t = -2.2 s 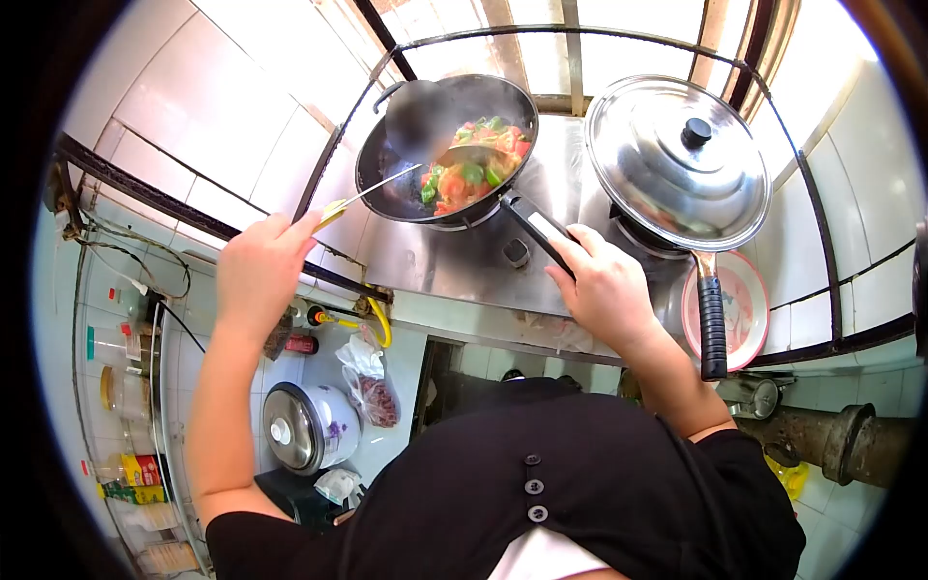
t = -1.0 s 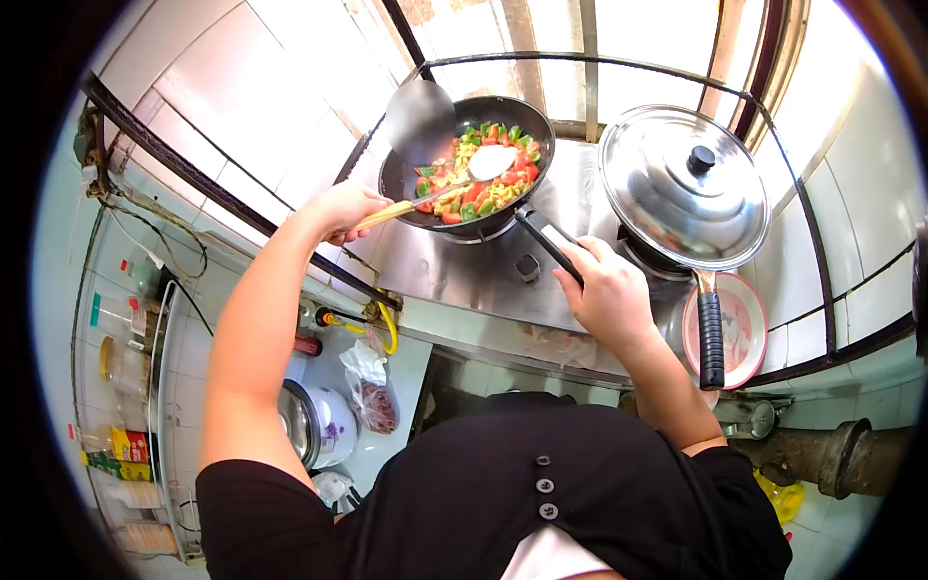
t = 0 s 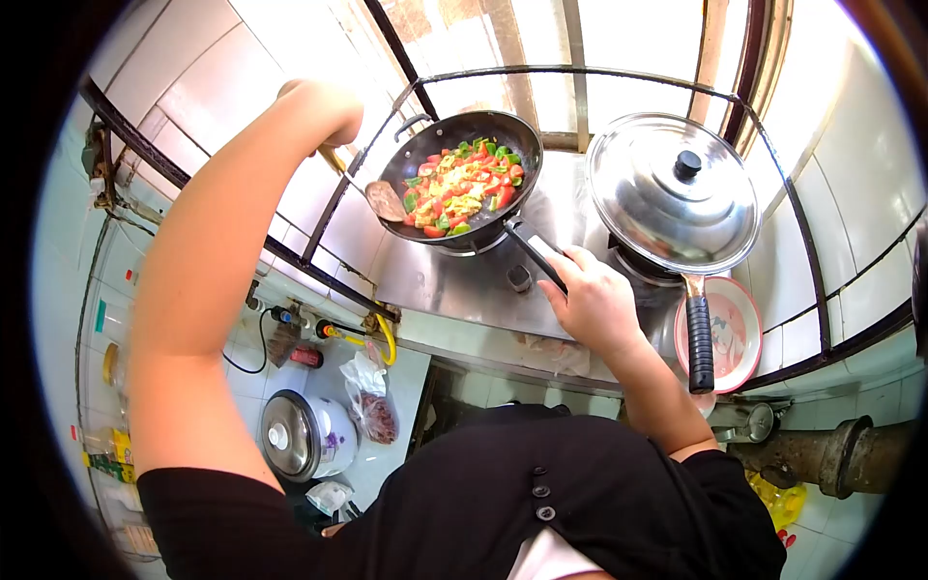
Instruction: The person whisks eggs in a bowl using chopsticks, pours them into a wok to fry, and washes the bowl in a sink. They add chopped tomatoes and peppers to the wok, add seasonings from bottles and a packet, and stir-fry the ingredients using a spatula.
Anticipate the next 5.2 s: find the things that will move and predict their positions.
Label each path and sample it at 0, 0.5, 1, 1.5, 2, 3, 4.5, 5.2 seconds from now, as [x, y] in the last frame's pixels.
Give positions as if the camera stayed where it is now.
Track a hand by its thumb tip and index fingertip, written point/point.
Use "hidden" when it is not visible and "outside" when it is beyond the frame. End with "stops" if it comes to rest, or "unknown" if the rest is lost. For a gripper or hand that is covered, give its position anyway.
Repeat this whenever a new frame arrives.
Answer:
metal spatula with yellow handle: [352, 180] [401, 192] [370, 219] [361, 194] [385, 155] [383, 182] [351, 208] [402, 208]
left hand: [315, 138]/[304, 153] [362, 233]/[360, 221] [291, 237]/[304, 220] [325, 178]/[309, 186] [318, 177]/[321, 159] [329, 201]/[326, 198] [269, 242]/[297, 222] [362, 270]/[371, 247]

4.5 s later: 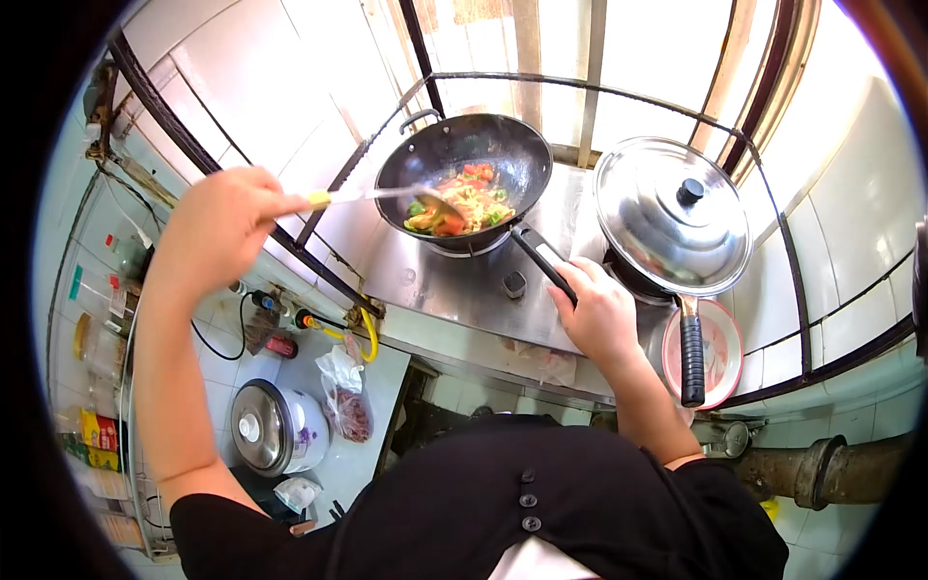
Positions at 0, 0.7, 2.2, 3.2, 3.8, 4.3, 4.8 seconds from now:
metal spatula with yellow handle: [374, 193] [416, 201] [428, 264] [430, 248] [355, 239] [402, 196] [398, 180]
black wok with long handle: [464, 178] [468, 181] [467, 201] [467, 201] [448, 193] [449, 184] [465, 184]
left hand: [278, 218]/[311, 200] [364, 261]/[376, 237] [530, 344]/[543, 307] [442, 306]/[427, 248] [290, 252]/[300, 244] [331, 221]/[346, 208] [337, 189]/[336, 188]
right hand: [556, 291]/[562, 263] [556, 292]/[563, 268] [553, 379]/[586, 336] [617, 441]/[648, 408] [543, 292]/[563, 261] [552, 290]/[566, 261] [551, 294]/[567, 272]

